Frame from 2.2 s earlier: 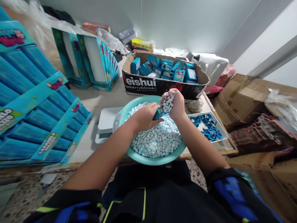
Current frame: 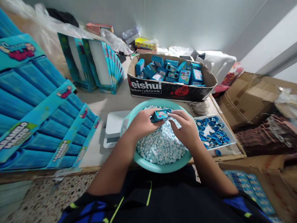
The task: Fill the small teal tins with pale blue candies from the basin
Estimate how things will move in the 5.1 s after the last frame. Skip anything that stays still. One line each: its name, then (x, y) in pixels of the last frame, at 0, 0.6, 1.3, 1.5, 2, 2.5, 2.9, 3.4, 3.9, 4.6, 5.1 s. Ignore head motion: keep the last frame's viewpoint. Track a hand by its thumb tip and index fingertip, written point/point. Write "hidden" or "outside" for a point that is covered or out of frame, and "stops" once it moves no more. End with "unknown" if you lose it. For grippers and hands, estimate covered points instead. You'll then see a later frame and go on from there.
small teal candy tin: (161, 115) (146, 106) (117, 117) (117, 118) (117, 118) (116, 118) (107, 111) (154, 94) (128, 104) (110, 118) (114, 117)
left hand: (165, 122)/(166, 112) (147, 116)/(143, 103) (114, 124)/(110, 108) (87, 118)/(104, 106) (85, 118)/(104, 109) (105, 128)/(108, 110) (118, 114)/(106, 101) (159, 113)/(170, 112) (132, 111)/(125, 95) (113, 121)/(107, 112) (115, 123)/(112, 110)
right hand: (172, 120)/(166, 117) (171, 125)/(168, 122) (163, 135)/(161, 129) (161, 139)/(161, 133) (167, 130)/(166, 131) (170, 125)/(170, 125) (172, 120)/(170, 118) (167, 105)/(168, 104) (160, 116)/(158, 115) (157, 122)/(154, 120) (155, 125)/(152, 122)

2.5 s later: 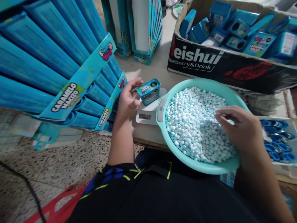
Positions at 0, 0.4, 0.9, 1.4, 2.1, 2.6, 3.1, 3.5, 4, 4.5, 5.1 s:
small teal candy tin: (149, 92) (144, 80) (213, 65) (174, 74) (142, 90) (147, 90) stops
left hand: (139, 101)/(141, 80) (156, 87)/(144, 66) (213, 97)/(233, 98) (176, 87)/(178, 58) (147, 94)/(139, 81) (149, 97)/(145, 81) (123, 93)/(135, 77) (121, 94)/(132, 78) (142, 102)/(136, 79) (143, 100)/(137, 81) (137, 99)/(134, 80)
right hand: (217, 115)/(216, 115) (224, 110)/(221, 105) (222, 86)/(228, 85) (205, 100)/(200, 97) (198, 107)/(193, 103) (195, 110)/(190, 106) (194, 112)/(189, 107) (194, 113)/(190, 110) (194, 115)/(192, 112) (198, 117)/(196, 118) (203, 108)/(199, 110)

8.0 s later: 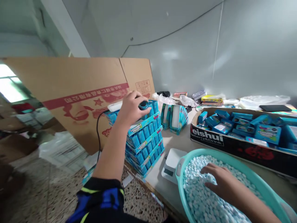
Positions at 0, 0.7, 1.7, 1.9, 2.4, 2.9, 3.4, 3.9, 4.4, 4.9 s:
small teal candy tin: hidden hidden hidden hidden hidden hidden (214, 138) (287, 190) (236, 152) (207, 148)
left hand: (149, 108)/(147, 104) (150, 114)/(139, 98) (165, 142)/(165, 134) (208, 127)/(207, 124) unknown
right hand: (207, 183)/(200, 176) (207, 192)/(196, 180) (197, 201)/(198, 177) (202, 205)/(206, 189) (203, 205)/(209, 196) (208, 207)/(202, 183) (210, 213)/(203, 191) (213, 190)/(213, 182) (209, 212)/(205, 183) (222, 201)/(216, 167)

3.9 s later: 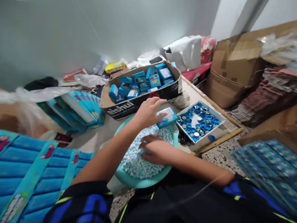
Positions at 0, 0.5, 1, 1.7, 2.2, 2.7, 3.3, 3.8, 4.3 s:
small teal candy tin: (167, 117) (137, 117) (123, 129) (132, 130) (131, 134) (138, 135) (135, 137) stops
handful of pale blue candies: hidden hidden hidden hidden (146, 127) (135, 122) (136, 127) (136, 126) (134, 127)
left hand: (164, 114)/(164, 104) (143, 120)/(134, 113) (131, 134)/(119, 129) (131, 141)/(129, 122) (143, 141)/(126, 126) (150, 142)/(132, 126) (145, 141)/(133, 125) (142, 137)/(137, 132) (140, 136)/(135, 128)
right hand: (141, 156)/(141, 150) (146, 172)/(137, 156) (152, 152)/(141, 134) (149, 151)/(141, 144) (142, 135)/(141, 131) (124, 124)/(130, 119) (127, 120)/(133, 120) (131, 112)/(133, 121) (136, 115)/(131, 114)

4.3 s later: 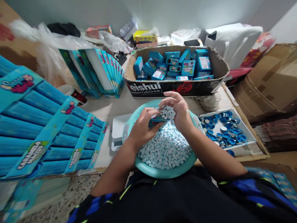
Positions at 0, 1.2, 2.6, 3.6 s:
small teal candy tin: (157, 121) (153, 115) stops
left hand: (162, 124)/(162, 113) (158, 123)/(160, 117) (157, 123)/(158, 114) (159, 123)/(153, 111)
right hand: (181, 101)/(164, 96) (175, 99)/(170, 104) (163, 117)/(164, 119) (161, 139)/(163, 138)

